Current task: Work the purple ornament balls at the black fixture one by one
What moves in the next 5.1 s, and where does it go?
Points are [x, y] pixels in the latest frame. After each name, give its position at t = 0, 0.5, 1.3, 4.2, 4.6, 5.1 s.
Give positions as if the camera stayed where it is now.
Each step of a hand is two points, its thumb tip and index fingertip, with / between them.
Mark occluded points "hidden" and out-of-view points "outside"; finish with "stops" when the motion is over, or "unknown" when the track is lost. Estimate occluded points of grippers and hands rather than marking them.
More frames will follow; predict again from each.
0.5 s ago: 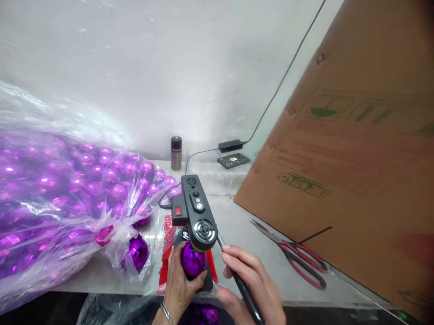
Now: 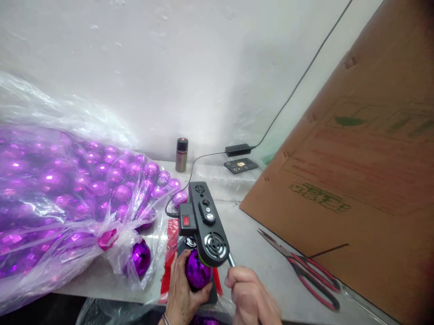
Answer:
purple faceted ornament ball: [180, 199] [180, 199] [180, 199] [165, 231] [166, 280] [186, 282]
black fixture's lever handle: [251, 306] [245, 299] [247, 308] [256, 306] [263, 314] [263, 313]
left hand: [201, 278]/[187, 252] [199, 275]/[188, 251] [199, 275]/[187, 251] [160, 219]/[163, 214] [161, 263]/[160, 248] [189, 275]/[173, 251]

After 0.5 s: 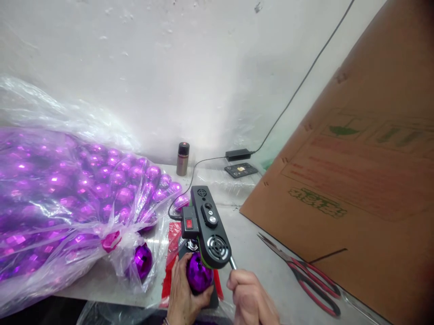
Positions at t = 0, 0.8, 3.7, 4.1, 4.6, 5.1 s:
purple faceted ornament ball: [182, 204] [182, 204] [169, 233] [169, 282] [189, 284] [199, 273]
black fixture's lever handle: [246, 301] [249, 309] [258, 306] [264, 313] stops
left hand: [199, 279]/[188, 255] [199, 279]/[187, 255] [162, 222]/[164, 217] [162, 266]/[161, 252] [190, 278]/[173, 254] [198, 274]/[187, 249]
right hand: [244, 285]/[230, 308] [246, 287]/[228, 308] [243, 266]/[228, 292] [246, 264]/[237, 296] [242, 262]/[236, 295] [238, 266]/[230, 290]

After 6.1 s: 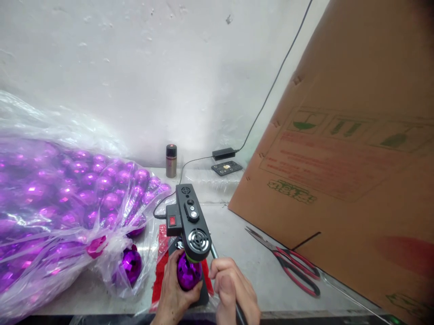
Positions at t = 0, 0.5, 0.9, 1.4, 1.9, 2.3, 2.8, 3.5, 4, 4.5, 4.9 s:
purple faceted ornament ball: [130, 265] [130, 265] [130, 265] [130, 265] [130, 265] [130, 265] [130, 265] [132, 263] [137, 256] [155, 269] [176, 269]
black fixture's lever handle: [232, 298] [230, 297] [231, 300] [232, 302] [232, 303] [239, 292] [236, 302] [233, 296] [233, 300] [236, 301] [238, 299]
right hand: [223, 271]/[208, 295] [222, 271]/[207, 295] [223, 273]/[205, 291] [225, 275]/[207, 290] [224, 276]/[208, 293] [222, 256]/[210, 282] [224, 261]/[210, 283] [221, 262]/[209, 277] [220, 265]/[209, 284] [219, 265]/[210, 287] [220, 259]/[210, 279]

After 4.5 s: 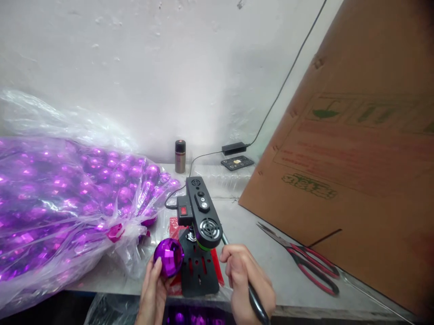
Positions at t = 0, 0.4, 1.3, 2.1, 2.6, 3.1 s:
purple faceted ornament ball: [168, 257] [188, 259] [200, 264] stops
black fixture's lever handle: [248, 290] [251, 288] [249, 282] [242, 281] hidden hidden
left hand: [159, 251]/[163, 245] [188, 265]/[174, 246] [202, 271]/[191, 247] stops
right hand: [231, 255]/[222, 276] [232, 249]/[222, 268] [237, 250]/[223, 274] [238, 263]/[223, 289] unknown

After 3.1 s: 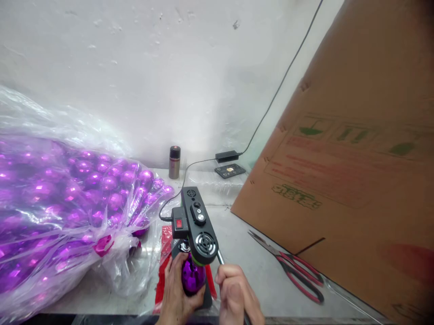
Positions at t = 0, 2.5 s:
left hand: [194, 278]/[185, 255] [148, 239]/[156, 238]

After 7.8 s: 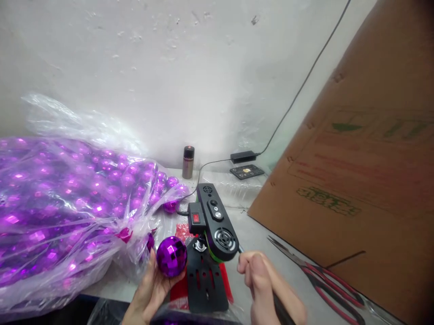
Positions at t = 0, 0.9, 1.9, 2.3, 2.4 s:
purple faceted ornament ball: [172, 256] [196, 268] [194, 267] [188, 259] [189, 262]
black fixture's lever handle: [271, 297] [274, 302] [277, 306] stops
left hand: [157, 246]/[174, 249] [199, 274]/[186, 252] [194, 269]/[185, 250] [180, 251]/[180, 246] [184, 255]/[182, 247]
right hand: [256, 250]/[238, 282] [251, 255]/[236, 281] [258, 258]/[239, 288] [253, 260]/[237, 285] [254, 260]/[240, 285]

